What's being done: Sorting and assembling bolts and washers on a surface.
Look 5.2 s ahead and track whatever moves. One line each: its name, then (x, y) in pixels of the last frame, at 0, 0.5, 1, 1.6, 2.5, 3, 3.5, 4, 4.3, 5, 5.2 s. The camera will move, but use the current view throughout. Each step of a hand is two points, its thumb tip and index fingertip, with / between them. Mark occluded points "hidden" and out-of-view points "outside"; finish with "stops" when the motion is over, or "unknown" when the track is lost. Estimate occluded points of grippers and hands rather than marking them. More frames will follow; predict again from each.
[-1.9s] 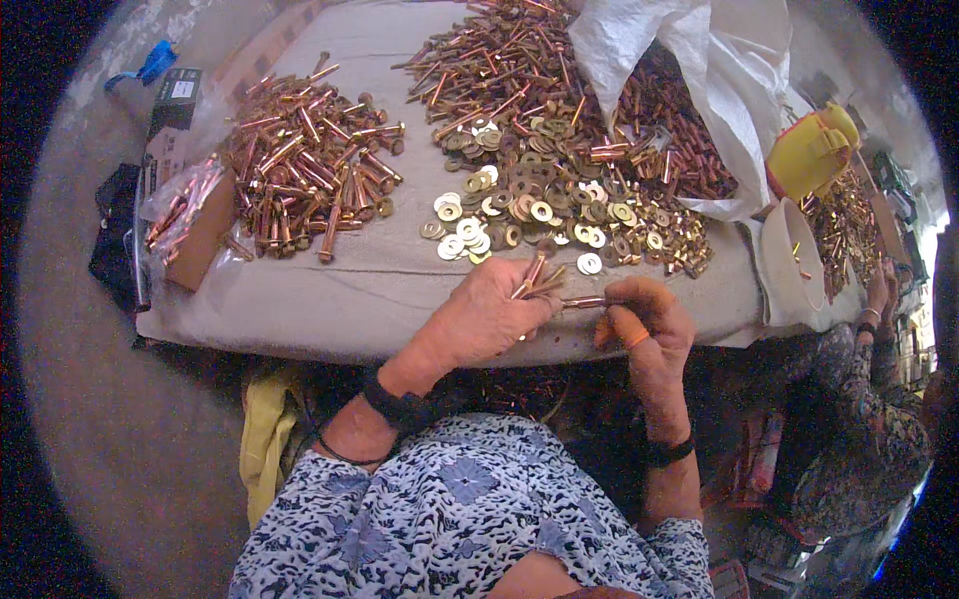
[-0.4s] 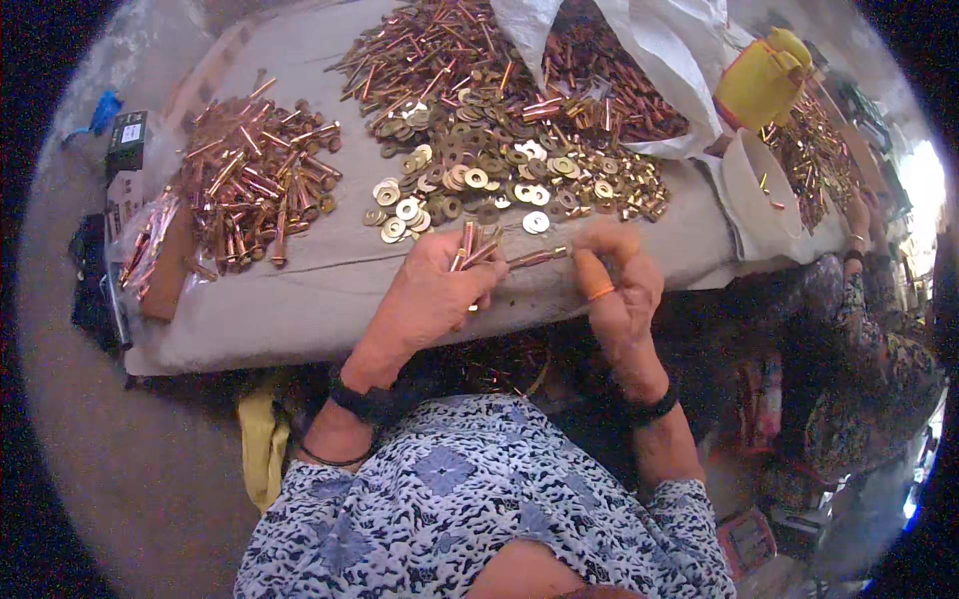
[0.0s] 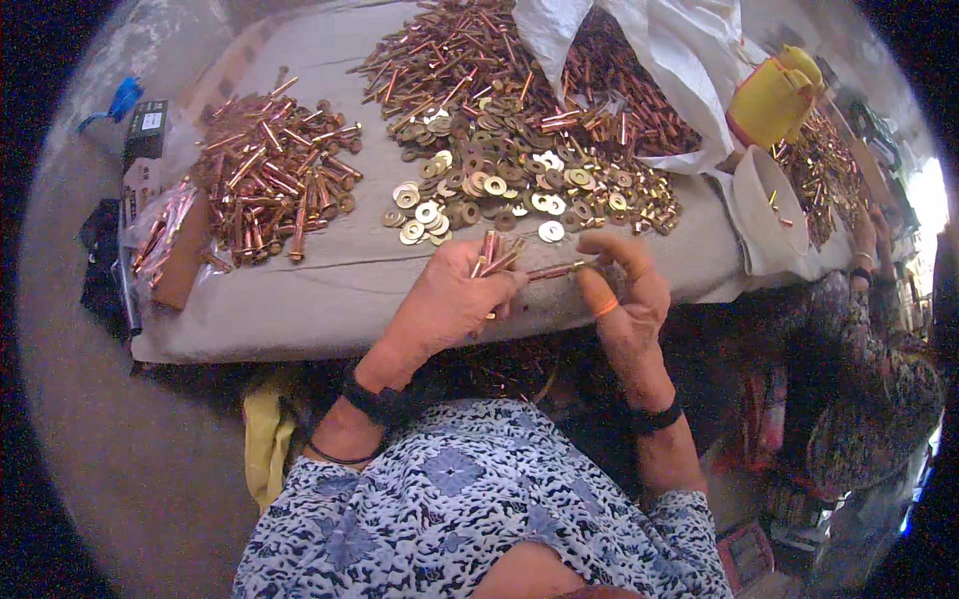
bunch of copper-coloured bolts: (493, 256) (508, 260) (457, 240) (393, 217) (490, 255) (468, 235) (471, 244) (471, 244) (482, 253) (498, 269) (502, 273)
anchor bolt: hidden hidden hidden hidden (524, 269) (508, 237) (519, 234) (532, 232) (548, 241) (555, 265) (561, 273)
brass washer: hidden hidden hidden hidden (532, 260) (528, 257) (523, 253) (519, 248) (550, 239) (560, 264) hidden
copper-coloured sleeve: hidden hidden hidden hidden hidden hidden hidden hidden hidden (584, 254) (566, 272)
left hand: (523, 278)/(510, 298) (533, 278)/(519, 294) (514, 261)/(509, 279) (426, 225)/(430, 239) (521, 269)/(516, 286) (494, 240)/(501, 248) (513, 242)/(510, 264) (511, 243)/(507, 273) (525, 255)/(513, 280) (527, 274)/(514, 288) (536, 283)/(526, 292)
right hand: (586, 266)/(592, 267) (596, 277)/(594, 268) (590, 275)/(588, 287) (563, 238)/(566, 223) (546, 266)/(548, 247) (591, 241)/(590, 228) (641, 159)/(650, 159) (633, 175)/(644, 163) (617, 219)/(615, 197) (609, 256)/(600, 234) (590, 272)/(586, 259)

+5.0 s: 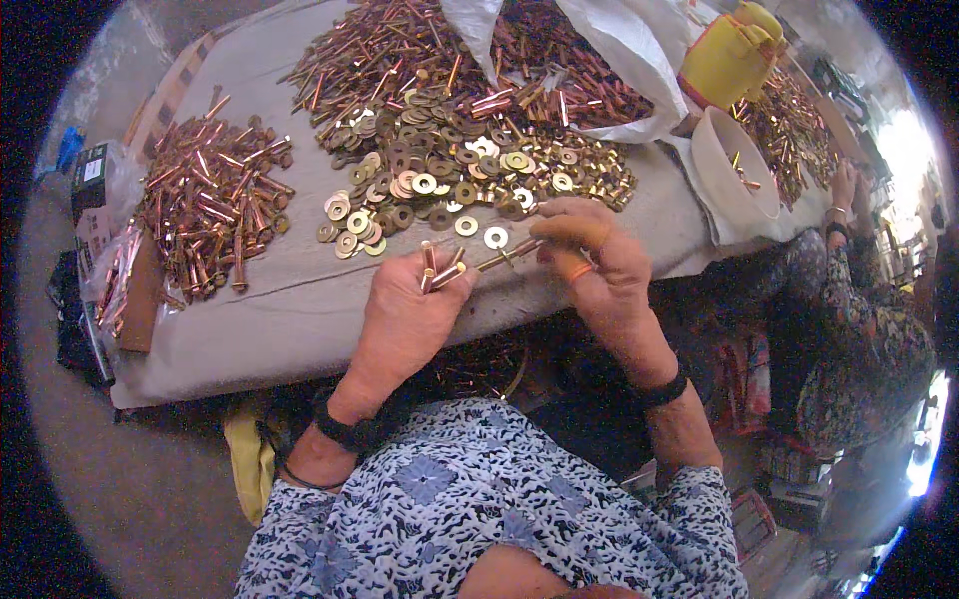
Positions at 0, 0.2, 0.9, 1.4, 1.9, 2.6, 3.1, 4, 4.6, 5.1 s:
bunch of copper-coloured bolts: (439, 271) (443, 275) (446, 275) (454, 276) (457, 277) (460, 275) (468, 284) (460, 276) (474, 275) (470, 271)
anchor bolt: (498, 261) (506, 268) (499, 261) (505, 264) (507, 269) (508, 273) (512, 282) (508, 271) (526, 272) (520, 270)
copper-coloured sleeve: (527, 246) (511, 267) (496, 263) (502, 266) (504, 271) (506, 273) (511, 282) (507, 270) (521, 275) (517, 271)
left hand: (470, 273)/(459, 289) (481, 282)/(472, 291) (482, 277)/(475, 291) (484, 283)/(469, 303) (486, 283)/(460, 302) (489, 287)/(463, 304) (491, 296)/(465, 306) (492, 284)/(470, 297) stops
right hand: (556, 244)/(542, 223) (536, 265)/(531, 250) (583, 207)/(592, 196) (547, 260)/(540, 238) (536, 273)/(529, 252) (535, 280)/(526, 255) (531, 270)/(539, 274) (541, 257)/(546, 259) (553, 265)/(554, 266) (538, 260)/(544, 269)

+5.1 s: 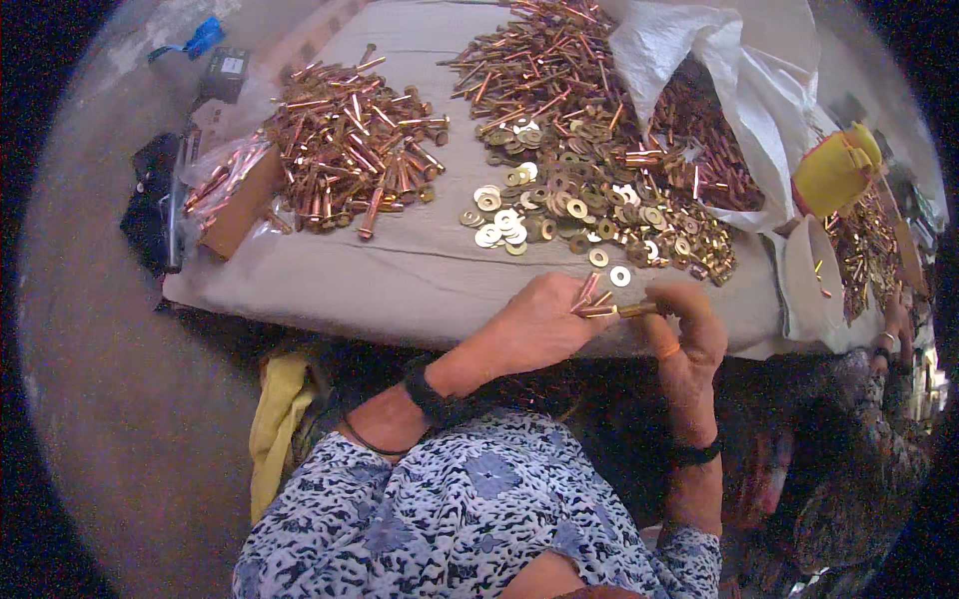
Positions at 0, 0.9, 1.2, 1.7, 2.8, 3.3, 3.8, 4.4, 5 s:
bunch of copper-coloured bolts: (593, 298) (577, 298) (557, 277) (520, 238) (540, 262) (531, 259) (537, 264) (560, 289) (562, 299)
anchor bolt: (637, 310) (627, 313) (415, 53) (398, 55) hidden hidden hidden hidden hidden
anchor bolt: hidden hidden hidden hidden (596, 267) (590, 261) (591, 255) (609, 277) (611, 291)
brass washer: (620, 276) (620, 276) (617, 271) (626, 270) hidden hidden (590, 260) (599, 284) (598, 298)
copper-coloured sleeve: (634, 310) (625, 313) (407, 56) hidden hidden hidden hidden hidden hidden
left hand: (615, 319)/(591, 321) (601, 319)/(578, 329) (371, 44)/(362, 66) (562, 254)/(565, 277) (592, 272)/(596, 295) (583, 269)/(580, 290) (582, 272)/(572, 294) (584, 295)/(565, 305) (581, 309)/(560, 313)
right hand: (657, 305)/(657, 314) (648, 307)/(651, 317) (618, 277)/(634, 271) (633, 273)/(636, 265) (707, 217)/(711, 219) (699, 198)/(711, 202) (698, 215)/(700, 192) (662, 274)/(649, 250) (659, 296)/(655, 270)

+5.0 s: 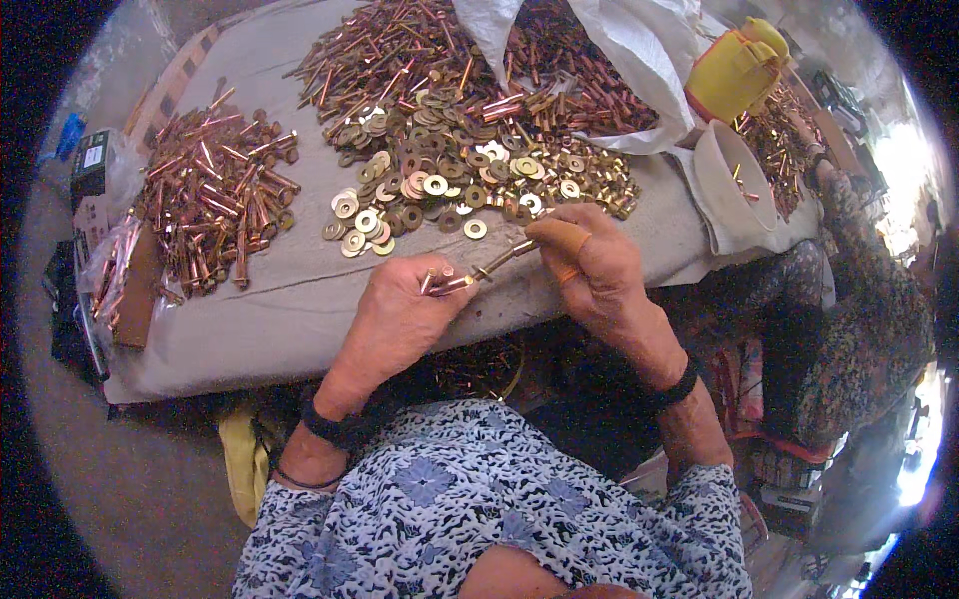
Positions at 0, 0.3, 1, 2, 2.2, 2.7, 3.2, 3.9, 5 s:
bunch of copper-coloured bolts: (445, 285) (437, 296) (457, 300) (450, 268) (458, 273) (459, 270) (463, 269) (458, 269) (463, 278)
anchor bolt: (494, 262) (497, 279) (487, 296) (495, 271) (502, 278) (499, 275) (502, 281) (509, 270) (509, 285)
copper-coloured sleeve: (524, 247) (527, 267) (500, 293) (495, 271) (502, 278) (499, 275) (501, 281) (504, 272) (508, 286)
left hand: (467, 289)/(449, 299) (473, 299)/(462, 298) (481, 309)/(484, 306) (475, 286)/(467, 306) (477, 292)/(468, 310) (476, 291)/(467, 313) (482, 293)/(467, 319) (479, 289)/(472, 307) (488, 300)/(476, 321)
right hand: (550, 252)/(536, 227) (550, 272)/(540, 248) (503, 302)/(497, 292) (529, 269)/(528, 250) (528, 275)/(525, 251) (533, 274)/(526, 258) (539, 281)/(532, 264) (561, 248)/(547, 244) (535, 276)/(535, 274)

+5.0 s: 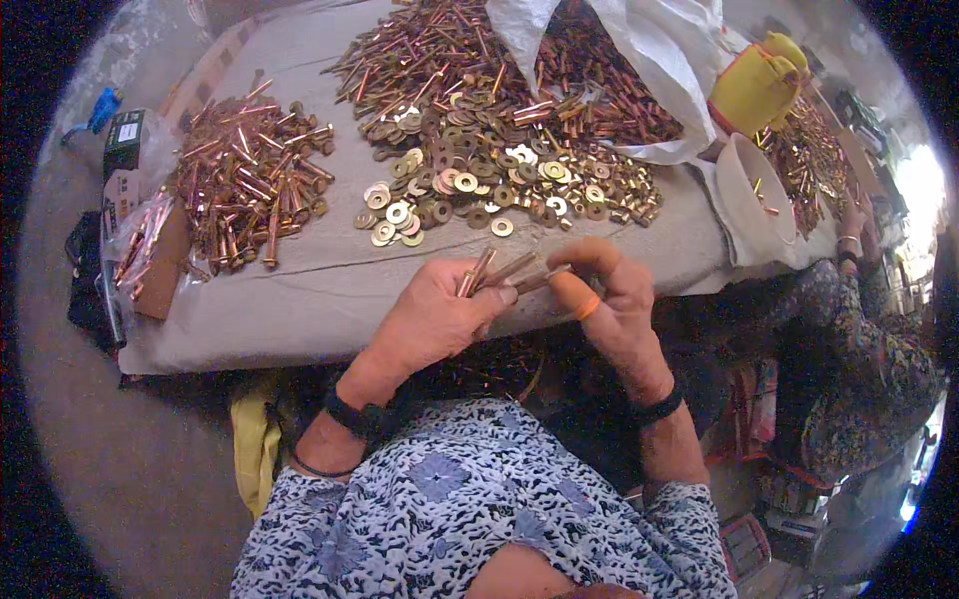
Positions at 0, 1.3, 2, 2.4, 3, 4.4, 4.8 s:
bunch of copper-coloured bolts: (489, 273) (491, 270) (487, 266) (486, 276) hidden (439, 272) (389, 238)
anchor bolt: hidden hidden hidden hidden hidden (496, 253) (457, 227)
brass washer: (502, 226) (502, 226) (502, 226) (502, 226) (502, 226) hidden (450, 246)
left hand: (512, 295)/(499, 316) (514, 293)/(503, 309) (507, 291)/(495, 312) (508, 299)/(493, 321) (323, 171)/(319, 194) (464, 264)/(472, 290) (436, 240)/(441, 261)
right hand: (559, 272)/(559, 273) (561, 266)/(559, 260) (566, 258)/(566, 265) (559, 269)/(568, 288) (525, 223)/(537, 229) (496, 285)/(488, 262) (572, 209)/(571, 188)

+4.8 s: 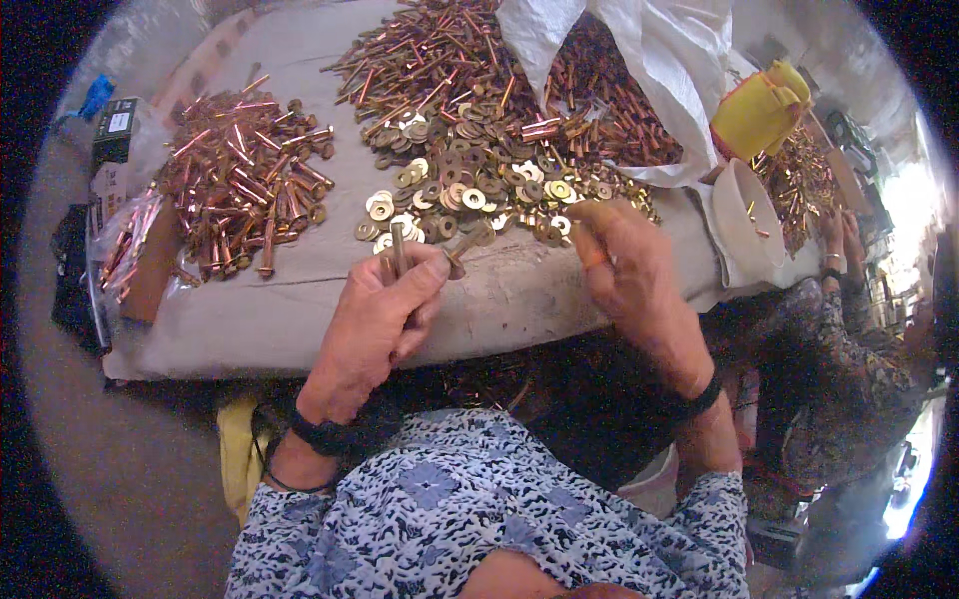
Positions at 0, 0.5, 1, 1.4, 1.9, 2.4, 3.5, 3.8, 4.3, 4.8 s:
bunch of copper-coloured bolts: (396, 255) (419, 274) (431, 286) (438, 282) (428, 267) (443, 270) (476, 294) (494, 309) (484, 298) (479, 293)
anchor bolt: (466, 247) (491, 268) (500, 288) (501, 278) (492, 257) (500, 264) (522, 299) (527, 317) (528, 297) (525, 293)
brass washer: (454, 262) (478, 285) (492, 300) (491, 291) (472, 269) (473, 271) hidden hidden hidden hidden
copper-coloured sleeve: hidden hidden hidden hidden (525, 242) (535, 243) (530, 299) (530, 316) (524, 300) (521, 296)
left hand: (444, 260)/(447, 280) (463, 278)/(464, 299) (468, 296)/(469, 312) (469, 293)/(471, 305) (463, 274)/(465, 285) (471, 278)/(470, 287) (506, 306)/(507, 303) (517, 324)/(518, 327) (508, 311)/(491, 342) (504, 307)/(491, 338)
right hand: (579, 234)/(579, 212) (569, 148)/(555, 118) (571, 160)/(586, 159) (572, 185)/(572, 170) (551, 256)/(546, 232) (566, 268)/(555, 239) (550, 304)/(551, 290) (552, 311)/(548, 294) (578, 252)/(591, 249) (581, 270)/(598, 277)

